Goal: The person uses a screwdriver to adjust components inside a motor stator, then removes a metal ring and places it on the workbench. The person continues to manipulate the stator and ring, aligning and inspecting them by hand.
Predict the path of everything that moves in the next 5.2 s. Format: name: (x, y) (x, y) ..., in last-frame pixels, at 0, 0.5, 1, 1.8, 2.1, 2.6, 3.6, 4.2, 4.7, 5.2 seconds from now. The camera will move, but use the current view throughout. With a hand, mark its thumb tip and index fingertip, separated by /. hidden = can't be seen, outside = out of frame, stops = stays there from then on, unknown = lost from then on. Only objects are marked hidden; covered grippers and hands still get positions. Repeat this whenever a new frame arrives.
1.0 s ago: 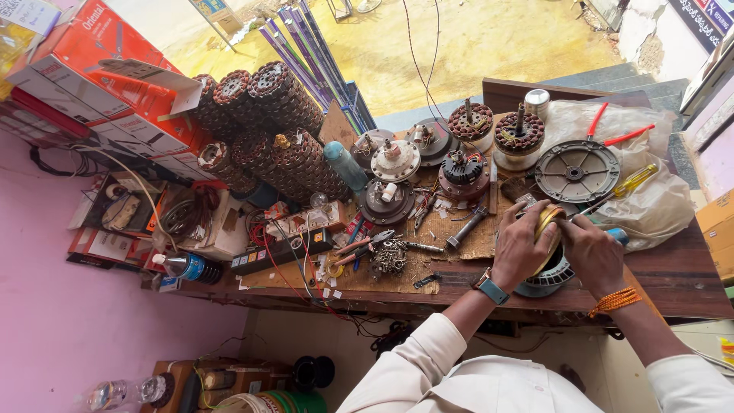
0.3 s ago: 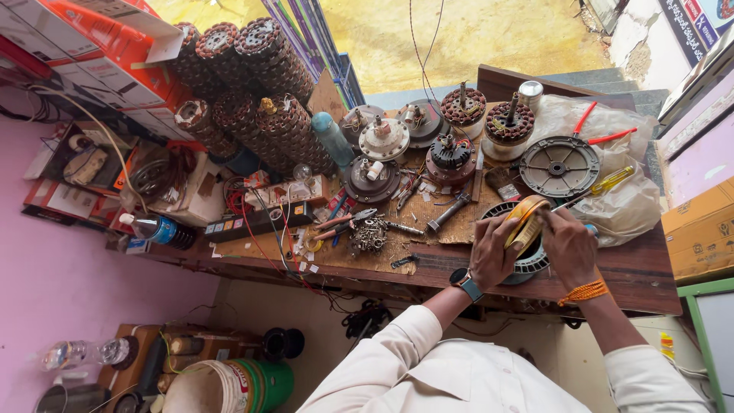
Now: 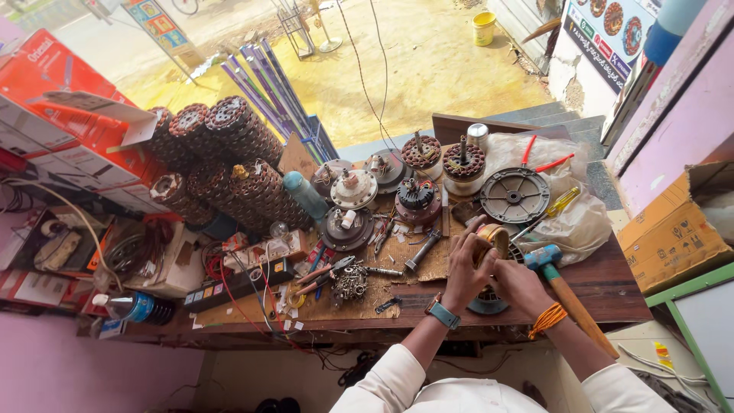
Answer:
gold metal ring: (493, 244) (497, 258) (497, 258) (506, 270) (507, 270) (500, 270) (492, 269) (474, 265) (421, 278) (418, 297)
round gray ribbed motor cover: (515, 196) (515, 196) (515, 196) (515, 196) (515, 196) (515, 196) (515, 196) (526, 190) (518, 194) (468, 253)
small piece of sandpaper: hidden hidden (506, 282) (511, 280) (501, 284) (514, 260) (579, 278) (578, 277) (577, 277) hidden
left hand: (497, 251)/(488, 233) (499, 251)/(492, 225) (499, 265)/(485, 237) (503, 293)/(479, 258) (504, 294)/(479, 259) (497, 295)/(471, 262) (482, 286)/(457, 260) (448, 268)/(437, 251) (383, 288)/(374, 258) (381, 295)/(378, 273)
right hand: (488, 272)/(491, 269) (500, 275)/(498, 266) (504, 279)/(507, 276) (510, 288)/(511, 283) (505, 290)/(501, 284) (516, 272)/(513, 267) (583, 265)/(591, 271) (527, 194)/(550, 182) (583, 198)/(589, 205) (545, 256)/(541, 247)

